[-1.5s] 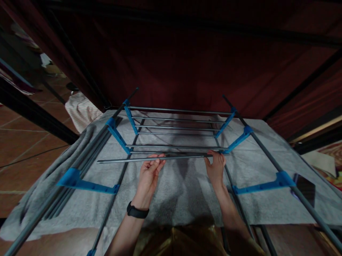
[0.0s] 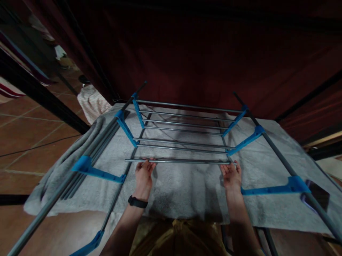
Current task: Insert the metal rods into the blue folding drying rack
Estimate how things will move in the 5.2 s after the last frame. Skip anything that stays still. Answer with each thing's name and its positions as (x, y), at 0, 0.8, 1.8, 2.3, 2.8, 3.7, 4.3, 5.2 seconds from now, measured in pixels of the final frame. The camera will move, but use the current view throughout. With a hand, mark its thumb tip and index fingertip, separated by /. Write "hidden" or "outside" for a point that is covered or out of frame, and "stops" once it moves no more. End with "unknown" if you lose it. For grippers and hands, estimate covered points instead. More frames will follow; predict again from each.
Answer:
grey metal rod: (181, 161) (179, 165) (189, 166) (189, 168) (186, 166) (184, 159) stops
left hand: (149, 161)/(146, 161) (138, 163)/(128, 160) (141, 169)/(144, 161) (142, 169)/(144, 161) (139, 170)/(141, 159) (136, 161)/(131, 160) (136, 157)/(135, 159) (142, 155)/(143, 154)

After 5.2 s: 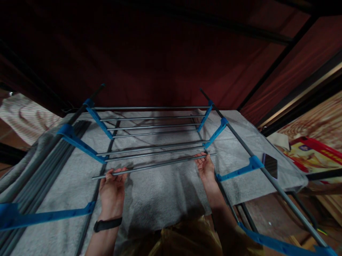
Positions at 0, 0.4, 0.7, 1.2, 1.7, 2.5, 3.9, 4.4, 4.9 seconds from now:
grey metal rod: (160, 164) (159, 165) (161, 164) (161, 166) (162, 169) (164, 170) (172, 172) stops
left hand: (113, 172)/(114, 171) (125, 169)/(124, 170) (129, 169)/(127, 170) (124, 175)/(121, 178) (119, 180)/(118, 179) (116, 183)/(99, 182) (118, 189)/(122, 180) (122, 188)/(126, 181) (116, 191)/(121, 179)
right hand: (208, 152)/(203, 155) (194, 156)/(192, 157) (190, 161)/(193, 157) (192, 159)/(193, 157) (197, 161)/(200, 160) (211, 160)/(219, 158) unknown

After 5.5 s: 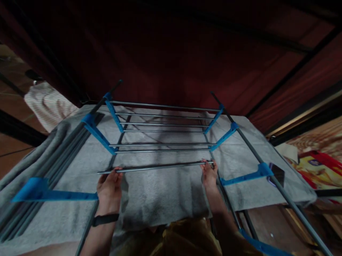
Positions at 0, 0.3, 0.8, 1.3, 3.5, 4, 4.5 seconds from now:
grey metal rod: (161, 166) (159, 165) (158, 166) (161, 167) (171, 166) (170, 169) (173, 168)
left hand: (118, 170)/(112, 173) (131, 168)/(128, 168) (142, 167)/(138, 170) (142, 168)/(138, 170) (125, 166)/(125, 168) (125, 168)/(122, 174) (127, 167)/(122, 174)

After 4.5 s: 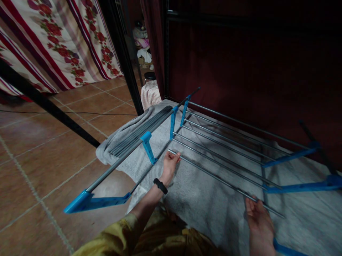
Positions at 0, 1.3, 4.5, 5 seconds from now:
grey metal rod: (214, 176) (214, 169) (203, 168) (199, 154)
left hand: (181, 152)/(174, 155) (170, 156)/(169, 154) (188, 156)/(186, 155) (198, 143)/(195, 142)
right hand: (258, 201)/(263, 204) (286, 190)/(290, 191) unknown

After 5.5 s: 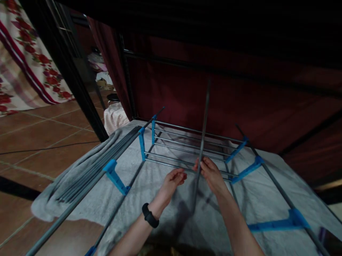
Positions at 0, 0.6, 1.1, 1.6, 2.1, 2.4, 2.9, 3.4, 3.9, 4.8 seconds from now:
grey metal rod: (202, 148) (193, 151) (189, 157) (183, 142) (178, 166) (186, 173) (180, 172) (182, 174) (182, 174) (187, 175)
left hand: (186, 173)/(185, 171) (190, 189)/(187, 186) (188, 183)/(188, 187) (174, 166)/(173, 161) (174, 161)/(173, 161) (167, 165)/(167, 164) (160, 171)/(160, 166) (150, 168)/(154, 167) (146, 167)/(148, 165) (143, 170)/(140, 164)
right hand: (199, 161)/(198, 161) (191, 156)/(191, 153) (187, 165)/(186, 159) (196, 176)/(195, 169) (208, 187)/(204, 182) (216, 187)/(214, 182) (236, 186)/(237, 186) (238, 184)/(240, 184) (239, 183)/(241, 183) (242, 185)/(245, 187)

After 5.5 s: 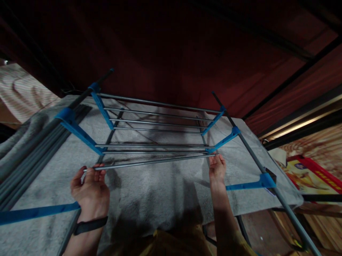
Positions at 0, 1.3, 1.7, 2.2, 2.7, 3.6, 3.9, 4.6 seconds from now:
grey metal rod: (159, 161) (162, 163) (162, 163) (162, 164) (159, 164) (156, 159) (154, 150) (146, 149)
left hand: (94, 170)/(83, 168) (105, 167)/(103, 172) (107, 167)/(104, 173) (111, 167)/(109, 170) (103, 164)/(101, 166) (111, 151)/(107, 149) (112, 139)/(111, 134) (132, 148)/(126, 142)
right hand: (216, 155)/(220, 155) (202, 157)/(204, 162) (195, 160)/(199, 159) (194, 162)/(200, 159) (199, 161)/(203, 161) (206, 169)/(211, 167) (204, 168)/(207, 166) (197, 171)/(199, 170)

